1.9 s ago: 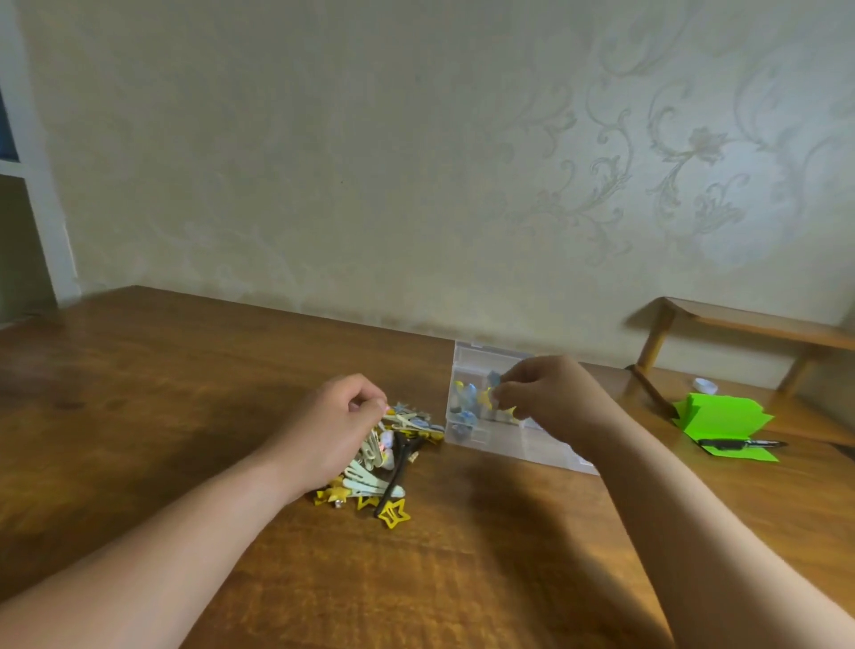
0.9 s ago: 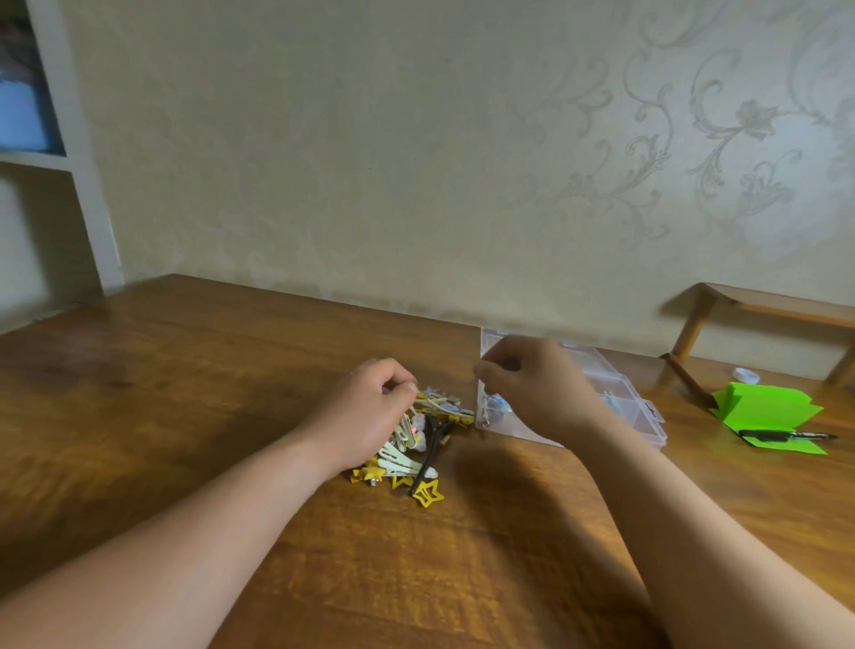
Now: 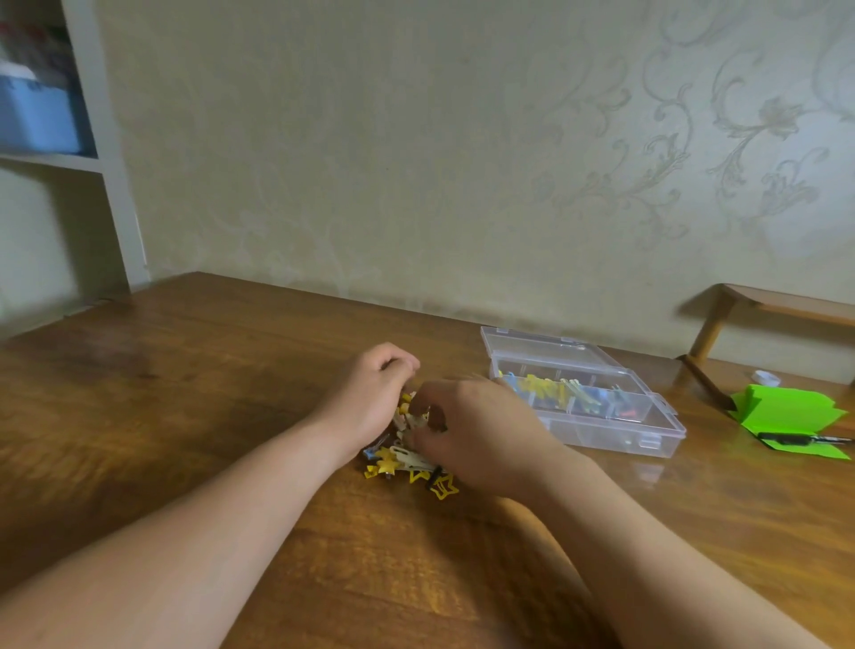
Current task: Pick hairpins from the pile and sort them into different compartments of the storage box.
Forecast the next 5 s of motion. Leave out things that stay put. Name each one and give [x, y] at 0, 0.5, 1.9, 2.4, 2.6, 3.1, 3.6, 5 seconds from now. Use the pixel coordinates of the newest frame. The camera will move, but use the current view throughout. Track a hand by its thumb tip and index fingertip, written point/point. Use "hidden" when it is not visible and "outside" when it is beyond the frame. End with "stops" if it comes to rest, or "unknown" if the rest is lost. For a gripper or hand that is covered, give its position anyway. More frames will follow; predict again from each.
pale green slotted clip: hidden [430, 484] [430, 484] [430, 484] [430, 484] [430, 484] [430, 484] [449, 356]
pale green alligator clip: hidden [420, 450] [420, 450] [402, 447] [402, 446] [570, 401] hidden hidden
right hand: [408, 423]/[407, 402] [428, 419]/[421, 407] [523, 357]/[527, 375] [412, 450]/[411, 447] [416, 433]/[413, 436] [577, 401]/[584, 415] [552, 411]/[570, 423] [457, 368]/[454, 370]

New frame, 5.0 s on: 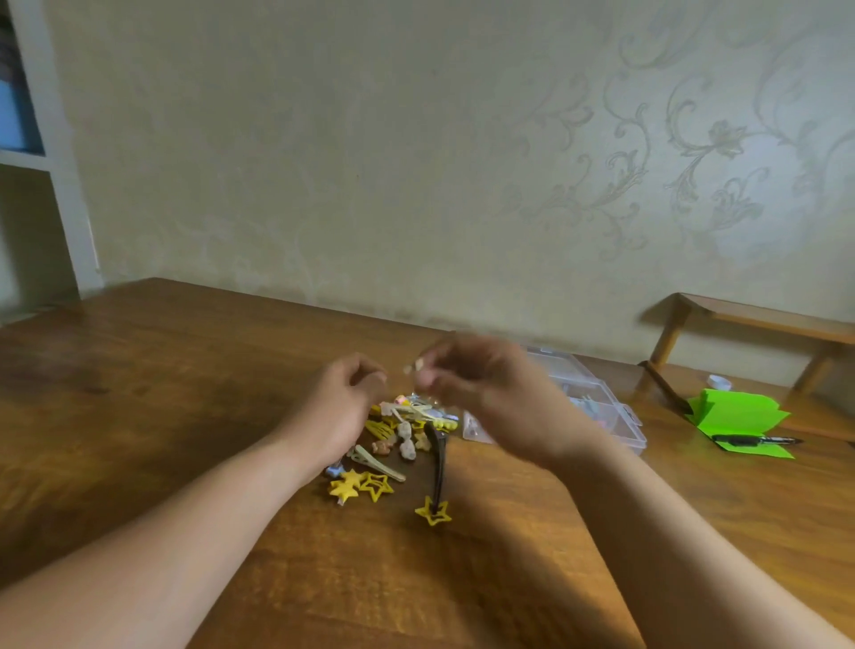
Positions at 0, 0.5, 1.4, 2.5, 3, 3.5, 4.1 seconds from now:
long pale green clip: [377, 464] [377, 464] [377, 464] [377, 464] [377, 464] [377, 464] [349, 452]
white decorated clip: [406, 440] [406, 440] [406, 440] [534, 403] hidden hidden hidden
left hand: [381, 374]/[391, 382] [381, 373]/[395, 376] [360, 343]/[371, 370] [365, 346]/[369, 389] [364, 344]/[370, 388] [360, 340]/[366, 382] [365, 346]/[367, 386]
right hand: [425, 378]/[422, 380] [536, 408]/[538, 417] [431, 410]/[423, 412] [533, 402]/[540, 410] [528, 413]/[536, 425] [497, 368]/[489, 375] [369, 449]/[370, 454]

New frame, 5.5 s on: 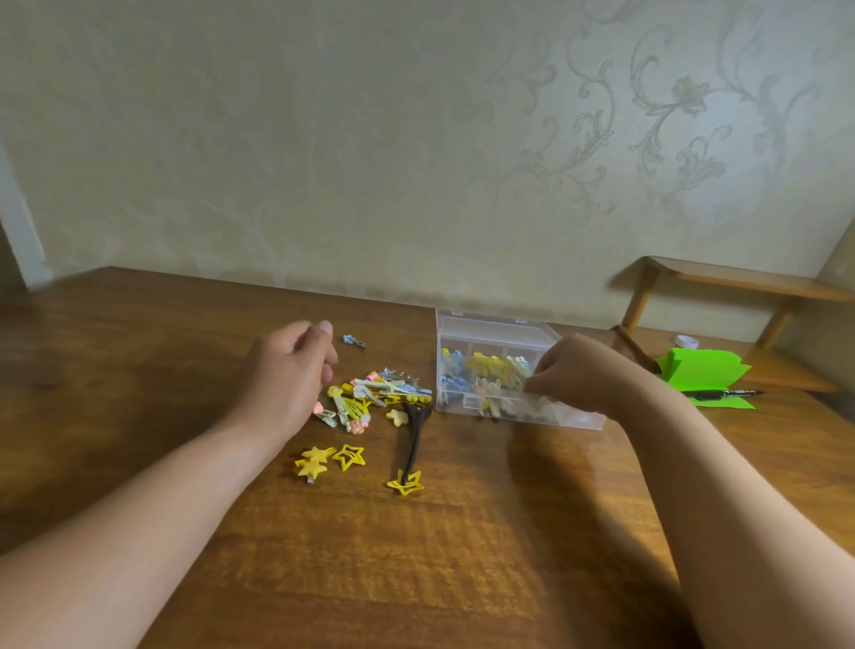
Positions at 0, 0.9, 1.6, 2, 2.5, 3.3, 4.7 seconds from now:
small blue star clip: [353, 341] [353, 341] [488, 327] hidden hidden hidden hidden
left hand: [323, 325]/[332, 363] [284, 326]/[300, 310] [306, 333]/[316, 332] [314, 332]/[321, 335] [316, 334]/[323, 336] [322, 337]/[330, 344] [326, 339]/[336, 344]
right hand: [530, 387]/[546, 399] [380, 316]/[357, 310] [497, 313]/[493, 316] [492, 364]/[485, 368] [476, 367]/[482, 387] [351, 441]/[338, 430] [470, 366]/[461, 369]

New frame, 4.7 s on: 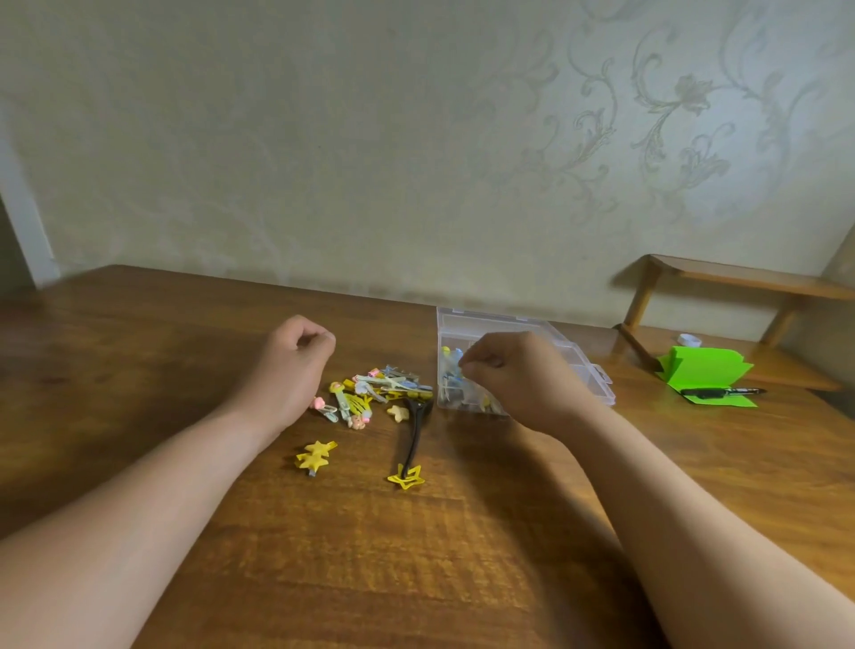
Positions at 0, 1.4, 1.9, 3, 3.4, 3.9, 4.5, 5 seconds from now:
yellow hollow star snap clip: [406, 478] [394, 472] [469, 360] hidden hidden hidden hidden hidden
solid yellow star clip: [313, 462] [313, 462] [313, 462] [309, 462] [474, 342] hidden hidden hidden
yellow bar clip: [321, 448] [321, 448] [321, 448] [321, 448] [321, 448] [321, 448] [321, 448] [304, 473]
long black hair clip: [414, 434] [377, 455] [398, 421] stops
right hand: [471, 363]/[462, 366] [394, 476]/[391, 460] [471, 344]/[468, 347] [304, 471]/[294, 452] [482, 319]/[482, 314] [530, 379]/[526, 382] [511, 334]/[506, 343] [314, 466]/[302, 456]

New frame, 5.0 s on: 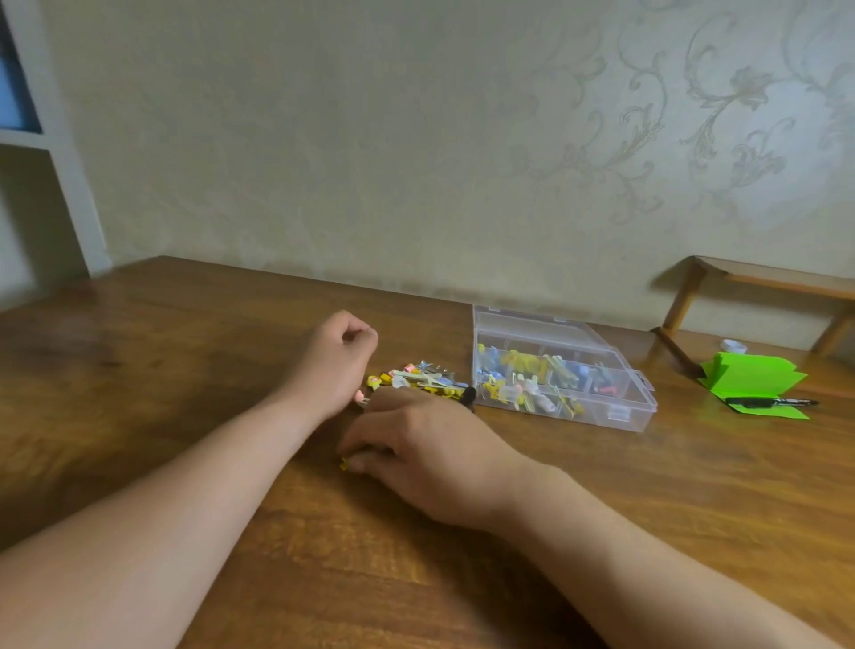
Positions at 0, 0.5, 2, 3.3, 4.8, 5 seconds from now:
cream and yellow clip: hidden hidden [432, 377] [508, 321] hidden hidden
right hand: [356, 457]/[345, 446] [561, 329]/[555, 318] [456, 359]/[447, 357] [510, 314]/[509, 312] [582, 367]/[577, 367] [576, 361]/[572, 363]

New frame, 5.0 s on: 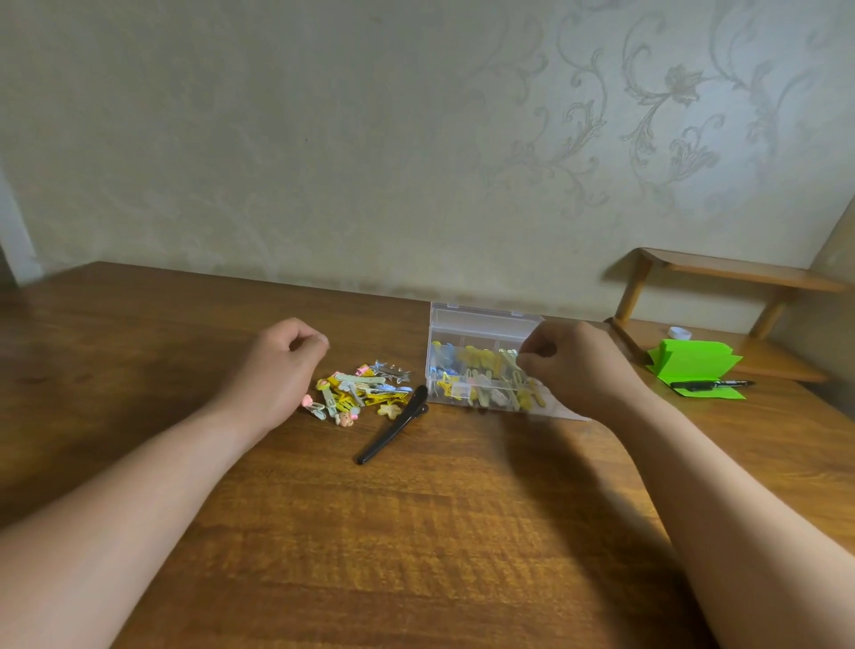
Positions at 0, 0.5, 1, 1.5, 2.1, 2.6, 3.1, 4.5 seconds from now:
pale clip with pink ornament: [374, 376] [374, 376] [373, 353] [373, 329] [557, 326] [533, 360] hidden hidden
left hand: [322, 335]/[332, 342] [324, 339]/[343, 350] [321, 333]/[339, 351] [318, 328]/[329, 339] [324, 339]/[338, 349] [321, 337]/[335, 346] [323, 338]/[335, 347] [356, 377]/[362, 372]
right hand: [527, 355]/[523, 356] [474, 339]/[465, 342] [366, 363]/[358, 367] [387, 334]/[380, 336] [555, 322]/[556, 330] [538, 364]/[539, 376] [546, 373]/[546, 385] [386, 380]/[372, 373]

